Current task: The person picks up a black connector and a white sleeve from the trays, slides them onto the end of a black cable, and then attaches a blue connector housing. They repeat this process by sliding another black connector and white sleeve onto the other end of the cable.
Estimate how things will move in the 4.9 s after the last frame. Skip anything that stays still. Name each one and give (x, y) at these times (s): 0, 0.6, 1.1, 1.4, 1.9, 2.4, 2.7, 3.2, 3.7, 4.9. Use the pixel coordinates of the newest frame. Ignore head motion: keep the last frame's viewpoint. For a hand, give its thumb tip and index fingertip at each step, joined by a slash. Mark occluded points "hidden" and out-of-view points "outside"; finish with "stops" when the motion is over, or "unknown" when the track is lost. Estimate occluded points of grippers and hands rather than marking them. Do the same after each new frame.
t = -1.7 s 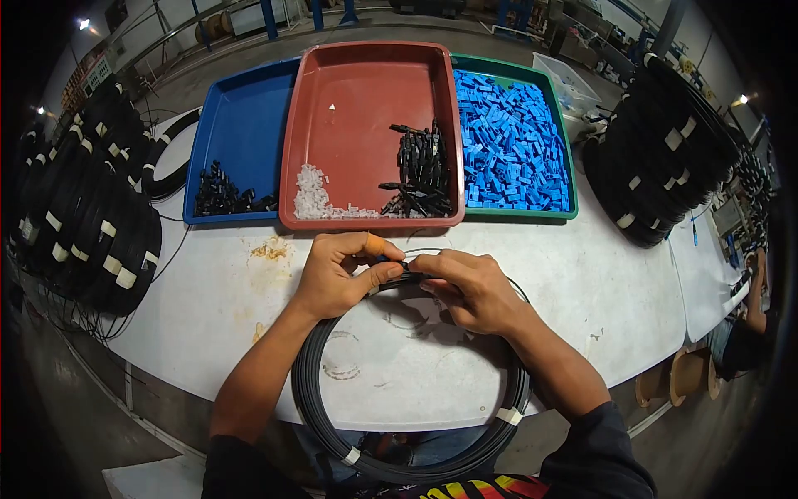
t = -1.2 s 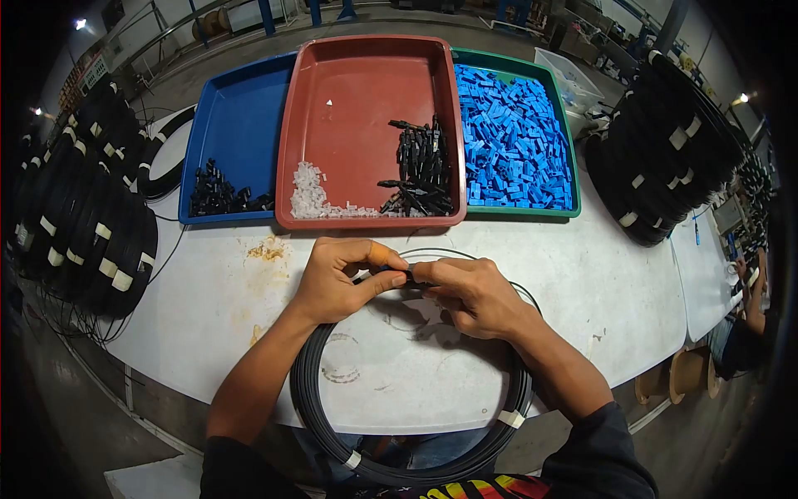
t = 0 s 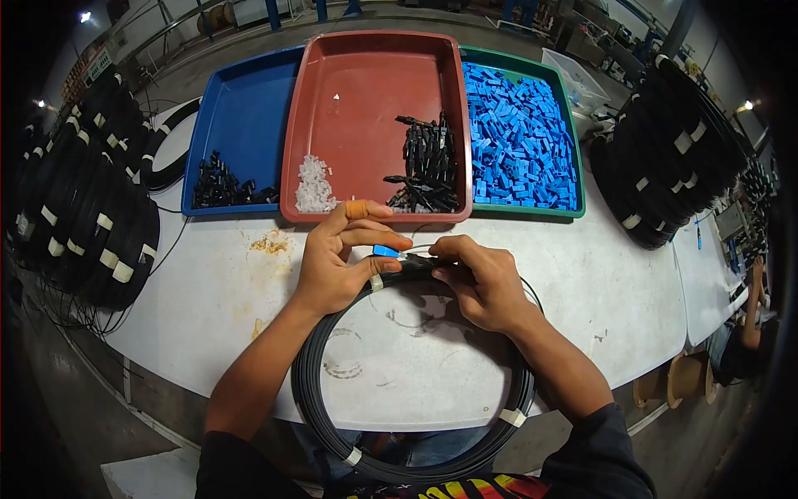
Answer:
blue connector housing: (387, 251) (411, 256) (407, 265) (404, 270) (399, 281) (401, 281) (400, 281) (401, 281) (402, 280) (396, 285)
black connector: (420, 259) (440, 254) (437, 259) (431, 265) (426, 274) stops
left hand: (403, 267)/(386, 214) (413, 284)/(411, 230) (410, 274)/(405, 255) (405, 275)/(407, 252) (405, 290)/(408, 249) (407, 289)/(413, 249) (404, 290)/(415, 247) (406, 289)/(419, 243) (404, 287)/(413, 251) (413, 290)/(406, 282)
right hand: (442, 272)/(436, 252) (443, 260)/(446, 248) (441, 264)/(448, 250) (434, 269)/(446, 257) (436, 279)/(443, 269) (438, 282)/(447, 278) (439, 284)/(446, 279) (434, 285)/(446, 283) (439, 283)/(443, 273) (444, 291)/(436, 278)

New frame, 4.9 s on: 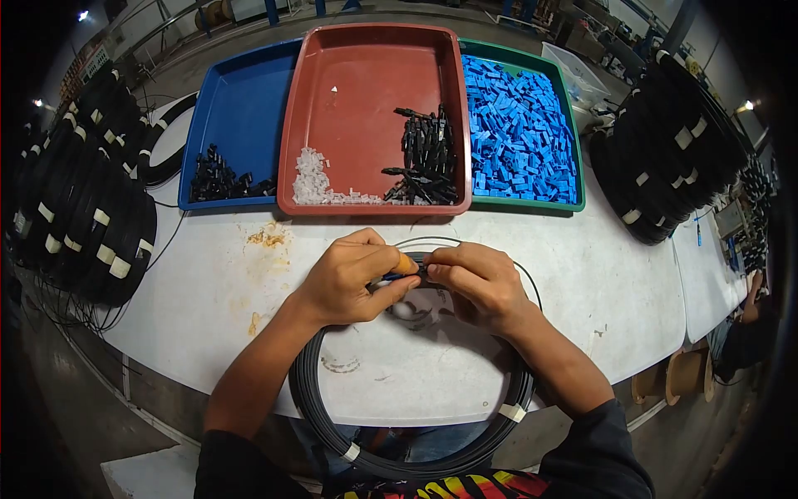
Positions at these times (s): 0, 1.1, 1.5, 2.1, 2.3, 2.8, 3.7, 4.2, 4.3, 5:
left hand: (411, 283)/(405, 274) (415, 281)/(408, 280) (413, 289)/(409, 283) (412, 284)/(404, 285) (414, 287)/(404, 287) (417, 287)/(404, 289) (415, 288)/(404, 289) (415, 288)/(404, 290) (415, 289)/(404, 293) (412, 288)/(407, 283)

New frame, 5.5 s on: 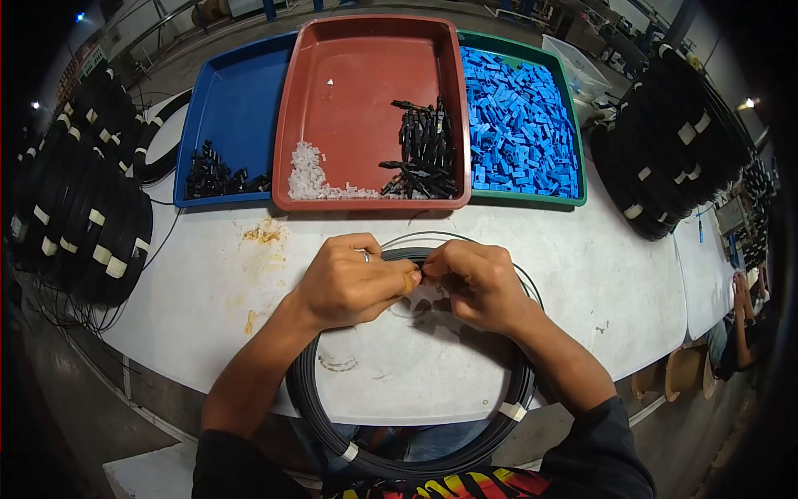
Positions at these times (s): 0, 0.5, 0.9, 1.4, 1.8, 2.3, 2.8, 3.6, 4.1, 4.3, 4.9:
right hand: (445, 288)/(436, 273) (443, 278)/(436, 268) (445, 282)/(438, 268) (445, 281)/(436, 266) (440, 271)/(436, 267) (444, 277)/(434, 264) (445, 277)/(435, 264) (443, 281)/(443, 275) (442, 279)/(435, 265) (442, 284)/(437, 276) (447, 275)/(437, 278)

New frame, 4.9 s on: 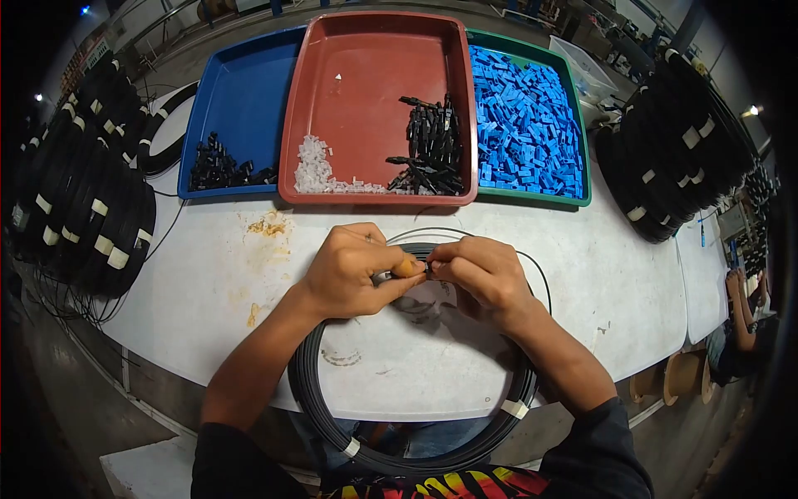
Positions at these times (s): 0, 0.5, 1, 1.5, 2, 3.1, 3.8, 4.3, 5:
left hand: (413, 280)/(409, 272) (415, 274)/(406, 266) (415, 275)/(408, 272) (420, 273)/(404, 283) (415, 276)/(405, 281) (415, 273)/(403, 272) (414, 273)/(409, 270) (416, 276)/(409, 284) (418, 264)/(407, 276)

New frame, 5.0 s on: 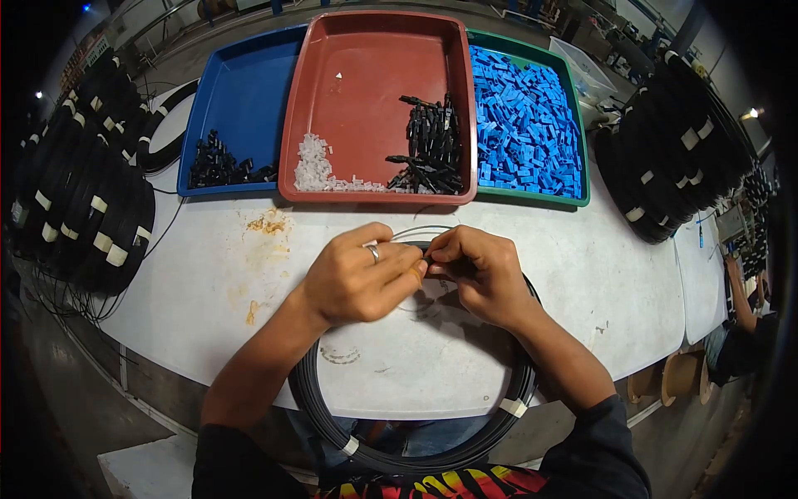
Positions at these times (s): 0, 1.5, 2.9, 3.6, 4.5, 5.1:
left hand: (417, 262)/(406, 274) (418, 263)/(410, 260) (417, 270)/(412, 265) (418, 268)/(412, 258) (423, 276)/(417, 269) (425, 274)/(417, 262)
right hand: (449, 278)/(445, 262) (444, 262)/(444, 260) stops

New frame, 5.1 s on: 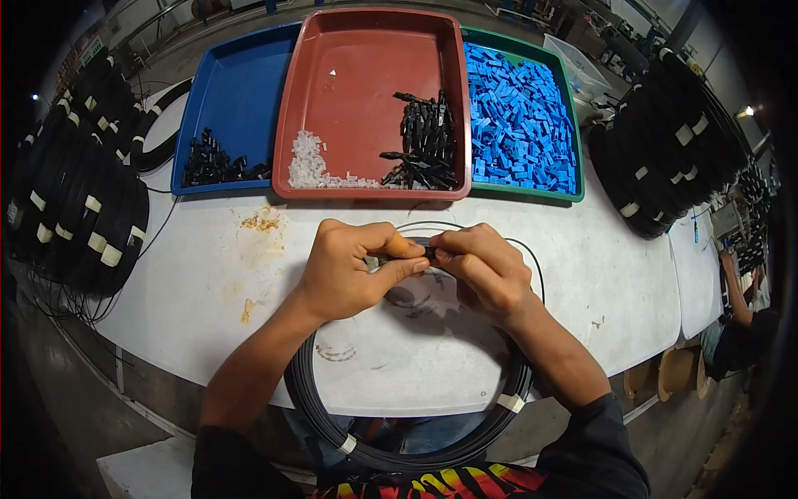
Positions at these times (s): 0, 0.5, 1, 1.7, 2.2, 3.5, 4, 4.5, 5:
coil of black cable: (409, 354) (412, 354) (415, 353) (415, 354) (408, 358) (418, 359) (415, 358) (406, 356) (276, 434)
blue connector housing: hidden hidden hidden hidden (398, 248) (397, 249) (411, 233) (405, 228) (557, 240)
black connector: (430, 252) (427, 255) (430, 254) (429, 253) (428, 248) (428, 251) (439, 235) (426, 236) hidden
left hand: (420, 269)/(412, 257) (417, 262)/(401, 269) (422, 260)/(408, 269) (414, 263)/(411, 267) (421, 259)/(381, 152) (417, 264)/(395, 166) (261, 324)/(237, 282) (326, 466)/(275, 400) outside/(244, 489)
right hand: (442, 262)/(449, 257) (444, 268)/(444, 257) (450, 270)/(447, 257) (447, 266)/(446, 258) (445, 249)/(476, 197) (444, 254)/(467, 201) (449, 273)/(453, 212) (434, 277)/(433, 217) (411, 284)/(543, 130)

